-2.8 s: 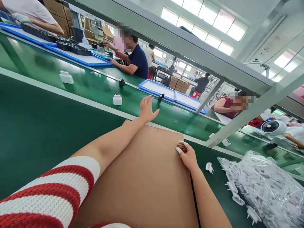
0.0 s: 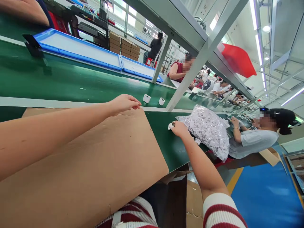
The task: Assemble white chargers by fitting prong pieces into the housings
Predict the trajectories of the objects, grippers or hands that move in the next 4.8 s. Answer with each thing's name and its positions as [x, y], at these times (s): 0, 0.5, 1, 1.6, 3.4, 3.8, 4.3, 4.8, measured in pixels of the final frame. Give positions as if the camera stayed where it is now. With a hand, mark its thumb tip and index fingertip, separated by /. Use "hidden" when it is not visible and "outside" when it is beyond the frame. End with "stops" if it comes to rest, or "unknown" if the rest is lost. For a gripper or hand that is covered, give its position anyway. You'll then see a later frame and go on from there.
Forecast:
white charger housing: [147, 99] [141, 96] [135, 116] [125, 121] hidden [61, 79] stops
white prong piece: [171, 126] [155, 115] [151, 117] [128, 117] hidden [58, 71] stops
white charger housing: [161, 101] [161, 101] [161, 101] [161, 101] [161, 101] [117, 94] [125, 120] [124, 124]
white prong piece: hidden hidden hidden hidden [173, 127] [150, 122] [143, 114] [141, 115]
left hand: [142, 104]/[141, 106] [147, 101]/[137, 94] [135, 123]/[140, 119] [133, 127]/[132, 127] [112, 88]/[101, 73] [125, 101]/[123, 94] [135, 127]/[127, 120] [128, 128]/[128, 124]
right hand: [171, 126]/[170, 125] [153, 118]/[155, 116] [149, 120]/[149, 116] [140, 122]/[131, 121] [172, 129]/[174, 126] [160, 123]/[157, 119] [144, 117]/[142, 112] [138, 116]/[140, 114]

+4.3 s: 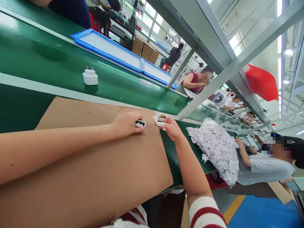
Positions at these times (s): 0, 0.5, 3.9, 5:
white charger housing: [140, 124] [137, 126] hidden [40, 66]
white prong piece: [157, 120] [155, 122] hidden [34, 55]
white charger housing: hidden hidden [155, 127] [147, 125]
white prong piece: hidden hidden [171, 124] [151, 122]
left hand: [147, 133]/[140, 124] [142, 133]/[141, 128] [150, 132]/[152, 120] [149, 129]/[146, 128]
right hand: [157, 125]/[156, 118] [152, 122]/[153, 120] [169, 125]/[168, 122] [151, 126]/[146, 120]

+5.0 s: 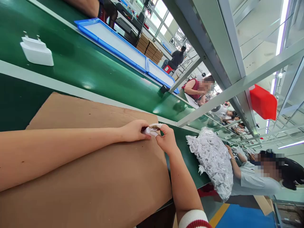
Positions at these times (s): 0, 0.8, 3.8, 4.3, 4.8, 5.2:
white charger housing: [150, 132] [148, 116] hidden hidden hidden hidden
white prong piece: [154, 129] [150, 113] hidden hidden hidden hidden
left hand: [152, 137]/[148, 135] [149, 121]/[147, 118] [144, 98]/[143, 93] [144, 99]/[144, 95] unknown
right hand: [154, 133]/[150, 127] [155, 127]/[159, 120] [197, 140]/[199, 139] unknown

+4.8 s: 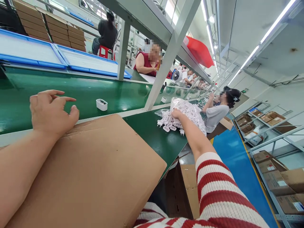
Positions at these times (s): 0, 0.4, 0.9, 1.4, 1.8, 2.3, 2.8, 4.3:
white charger housing: [102, 104] [102, 104] [102, 104] [73, 108] [100, 140] [99, 144] [96, 146] hidden
white prong piece: hidden hidden hidden [119, 127] [119, 131] [91, 141] [82, 147] hidden
right hand: [170, 114]/[172, 112] [169, 118]/[168, 115] [157, 122]/[153, 124] [114, 126]/[116, 126] [123, 132]/[119, 132] [115, 140]/[103, 141] [116, 140]/[113, 145] [157, 120]/[154, 117]

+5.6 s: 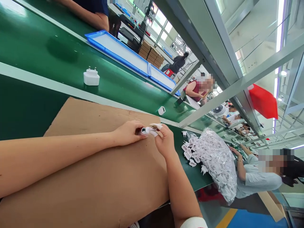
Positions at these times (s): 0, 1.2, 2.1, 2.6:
white charger housing: [145, 131] [131, 96] [107, 89] [107, 89]
white prong piece: [153, 130] [136, 93] [110, 83] [110, 83]
white charger housing: [161, 110] [161, 110] [150, 129] [142, 135]
white prong piece: hidden [184, 134] [155, 141] [150, 134]
left hand: [148, 136]/[145, 134] [134, 97]/[125, 96] [151, 130]/[146, 126] [148, 140]/[139, 138]
right hand: [156, 132]/[150, 125] [185, 136]/[185, 132] [160, 146]/[155, 140] [152, 135]/[147, 130]

